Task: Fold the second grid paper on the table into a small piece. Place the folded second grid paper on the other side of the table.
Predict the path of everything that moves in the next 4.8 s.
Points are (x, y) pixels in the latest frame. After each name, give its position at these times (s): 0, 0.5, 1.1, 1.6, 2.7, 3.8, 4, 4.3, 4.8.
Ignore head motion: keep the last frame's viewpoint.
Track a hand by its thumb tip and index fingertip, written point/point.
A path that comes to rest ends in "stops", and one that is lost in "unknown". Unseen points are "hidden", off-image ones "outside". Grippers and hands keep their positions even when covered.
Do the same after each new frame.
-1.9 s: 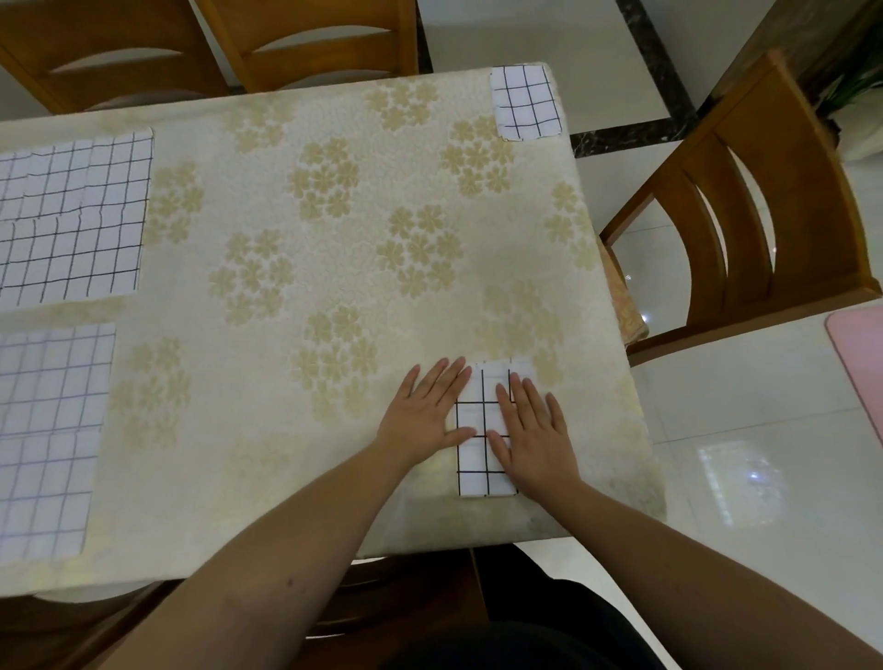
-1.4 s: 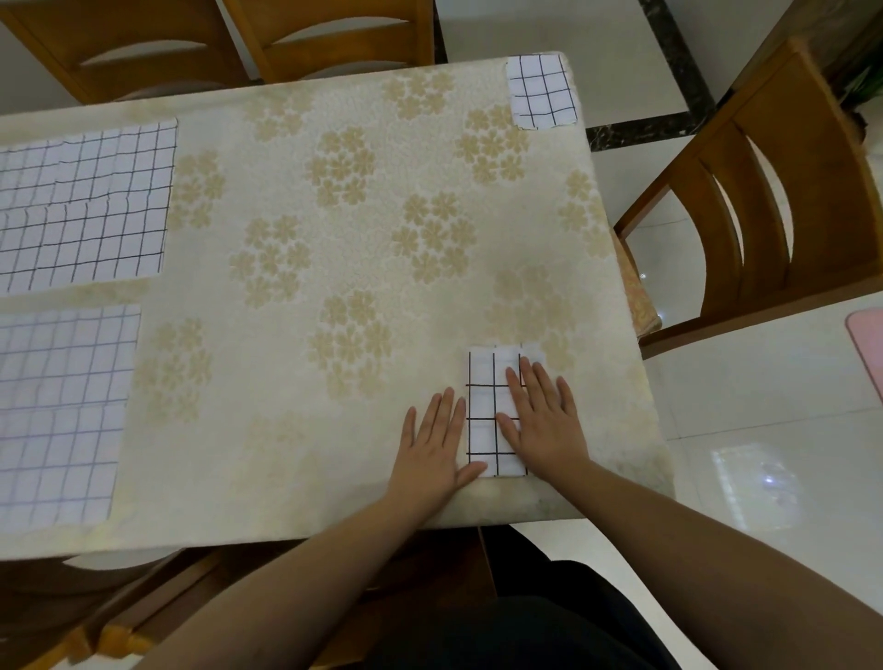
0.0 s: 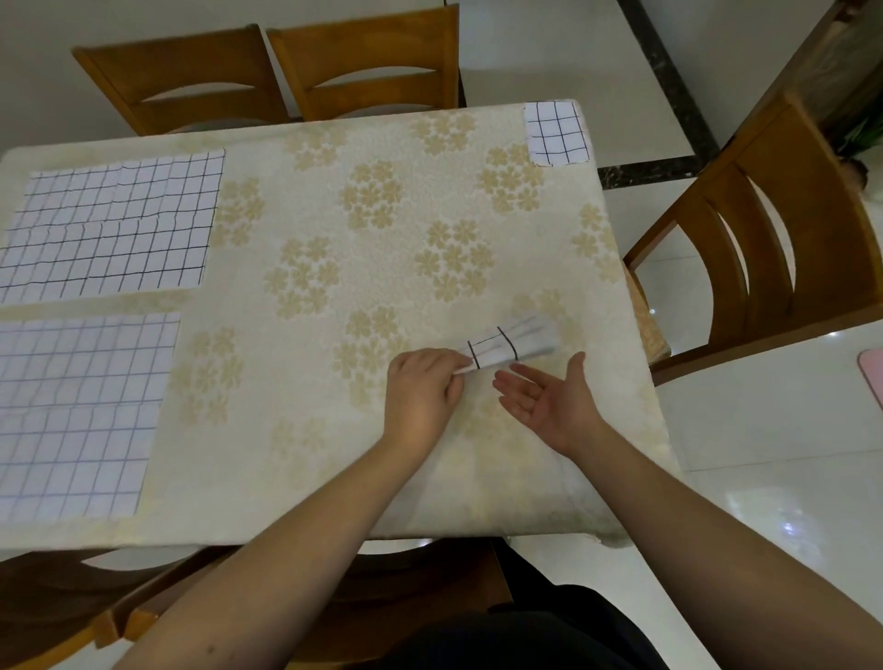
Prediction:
small folded white grid paper: (505, 345) (482, 414) (485, 418) (483, 420) (480, 484) outside outside outside outside
left hand: (455, 369)/(466, 359) (444, 428)/(432, 411) (429, 410)/(431, 429) (433, 414)/(430, 419) (410, 463)/(410, 458) (811, 613)/(819, 613) (839, 601)/(841, 593) (850, 516)/(851, 512) outside
right hand: (578, 354)/(513, 369) (524, 416)/(527, 416) (526, 409)/(529, 424) (526, 412)/(526, 425) (539, 491)/(557, 520) outside outside outside outside

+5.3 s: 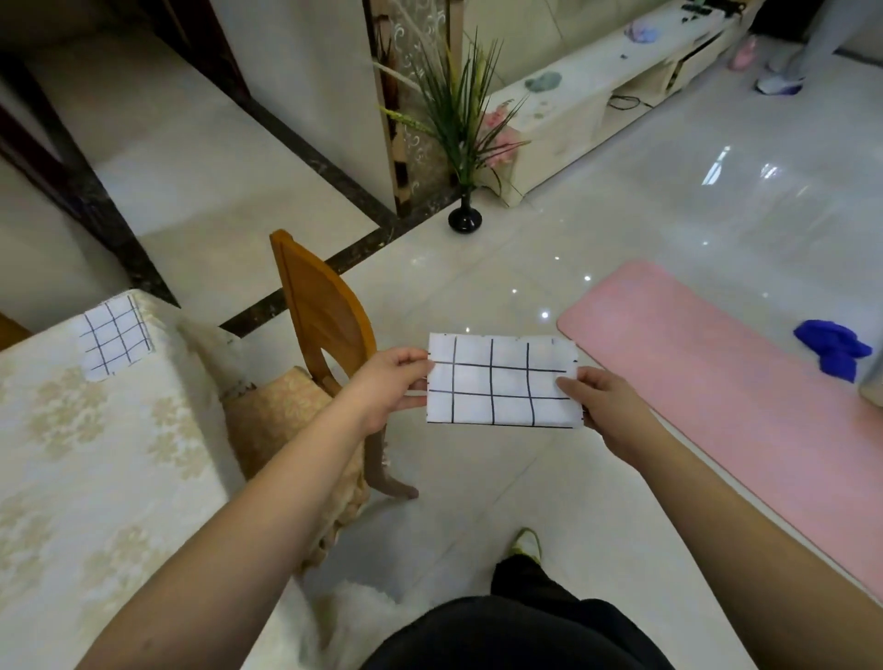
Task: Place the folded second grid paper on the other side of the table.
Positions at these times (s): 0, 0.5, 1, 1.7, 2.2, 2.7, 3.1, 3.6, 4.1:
small folded white grid paper: (504, 380) (513, 284) (439, 213) (350, 160) (273, 162) (188, 202) (147, 248) (109, 292) (100, 320)
left hand: (431, 366)/(437, 363) (450, 285)/(450, 285) (386, 217)/(389, 217) (310, 173)/(310, 179) (239, 186)/(244, 191) (173, 235)/(175, 240) (138, 291)/(143, 293) (126, 340)/(127, 344) (104, 366)/(105, 375)
right hand: (558, 381)/(553, 382) (556, 272)/(552, 276) (477, 199)/(476, 205) (371, 144)/(369, 149) (285, 142)/(284, 145) (192, 181)/(193, 184) (144, 226)/(150, 233) (98, 278)/(102, 279) (94, 307)/(99, 304)

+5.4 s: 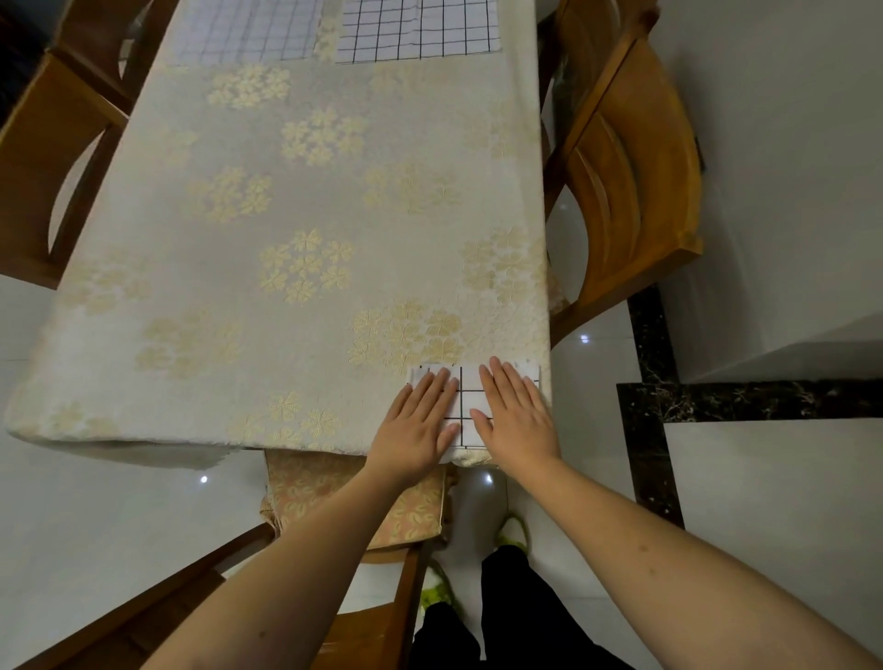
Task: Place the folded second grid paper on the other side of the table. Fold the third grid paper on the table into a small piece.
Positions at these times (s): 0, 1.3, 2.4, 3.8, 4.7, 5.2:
small folded white grid paper: (472, 405) (494, 385) stops
left hand: (453, 422)/(449, 381) (346, 475)/(338, 466) outside outside outside outside
right hand: (476, 408)/(491, 367) (400, 453)/(411, 427) outside outside outside outside

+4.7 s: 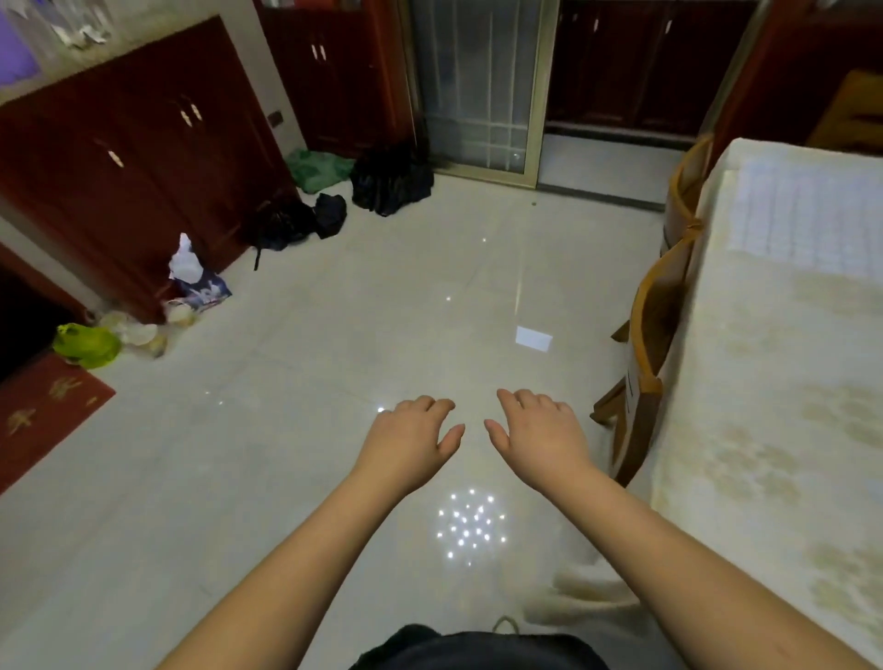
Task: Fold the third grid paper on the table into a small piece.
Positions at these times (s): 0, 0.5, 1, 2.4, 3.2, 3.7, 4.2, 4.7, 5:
left hand: (459, 422)/(449, 397) (466, 300)/(463, 286) (491, 233)/(492, 225) (668, 114)/(680, 113) (764, 142)/(780, 148) (760, 178)/(776, 187) (744, 186)/(770, 191) (738, 178)/(766, 187) (745, 172)/(755, 183)
right hand: (488, 417)/(501, 387) (488, 302)/(503, 289) (508, 234)/(524, 229) (688, 114)/(708, 115) (767, 158)/(786, 168) (756, 195)/(779, 208) (732, 198)/(761, 206) (728, 201)/(749, 207) (722, 203)/(753, 203)

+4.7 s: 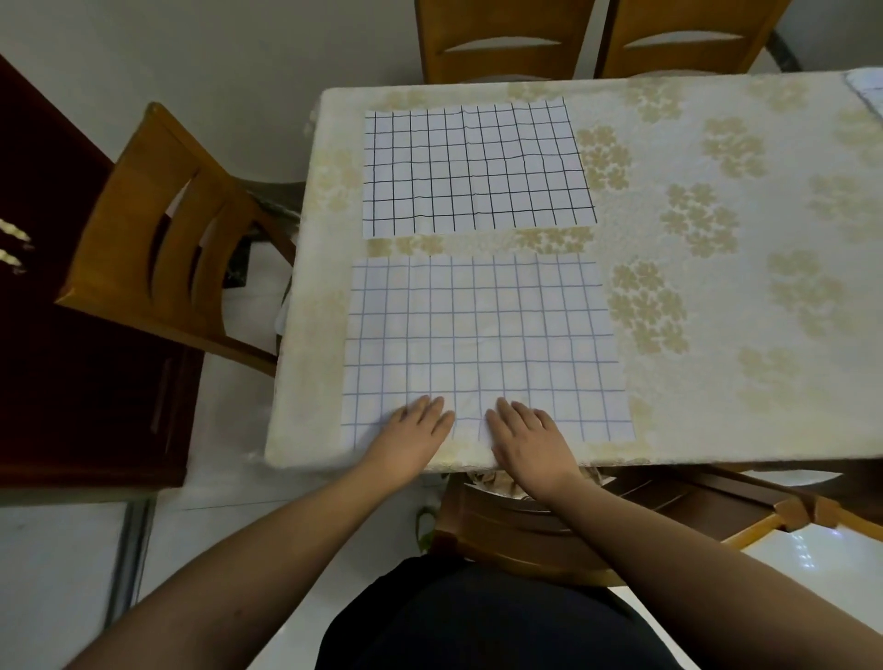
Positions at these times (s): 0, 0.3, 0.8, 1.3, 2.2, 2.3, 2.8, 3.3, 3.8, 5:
white grid paper with pale reverse: (483, 345) (481, 347) (472, 343) (473, 338) (467, 358) (468, 347) (471, 334) stops
left hand: (415, 441)/(450, 399) (408, 435)/(429, 415) (418, 415)/(426, 386) (374, 416)/(372, 407) (333, 377)/(333, 378) (331, 346)/(331, 349) (339, 287)/(329, 304) (351, 281)/(346, 290) (354, 282)/(352, 292) (359, 283)/(354, 291)
right hand: (500, 449)/(497, 416) (504, 459)/(497, 412) (548, 435)/(534, 410) (587, 438)/(574, 420) (606, 403)/(608, 400) (611, 380)/(613, 380) (608, 312)/(602, 306) (588, 299)/(582, 298) (597, 302)/(592, 304) (598, 298)/(595, 302)

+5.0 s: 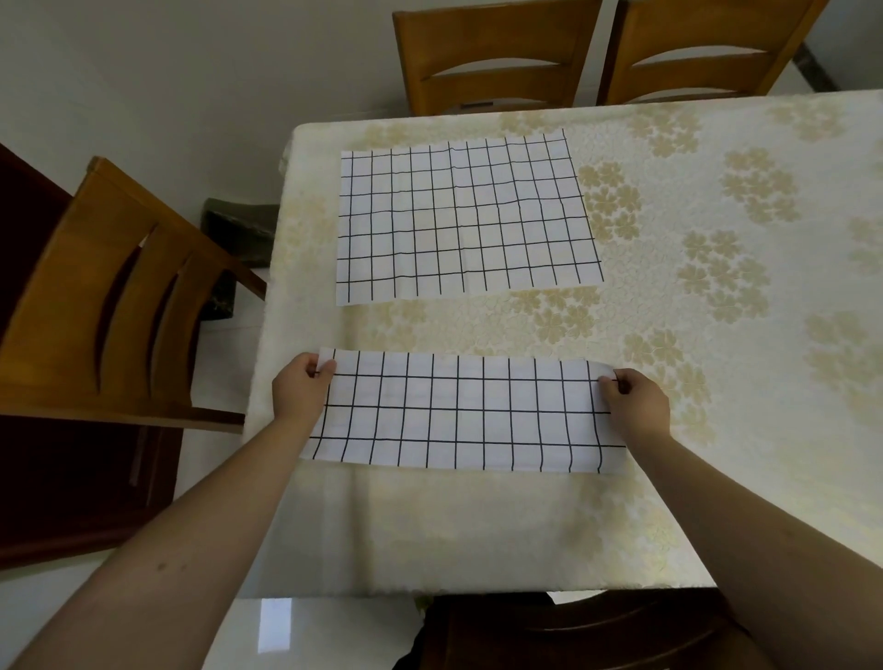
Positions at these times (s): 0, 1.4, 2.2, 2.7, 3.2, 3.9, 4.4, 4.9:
left hand: (331, 362)/(326, 369) (489, 443)/(490, 406) (415, 445)/(415, 407) (367, 445)/(358, 404) (373, 450)/(359, 404) (375, 454)/(363, 404) (376, 451)/(363, 404) (409, 474)/(407, 445)
right hand: (608, 378)/(604, 379) (605, 377)/(605, 377) (603, 377)/(604, 378) (604, 378)/(606, 378) (396, 476)/(403, 433) (516, 496)/(536, 448) (583, 499)/(613, 458) (570, 481)/(593, 444)

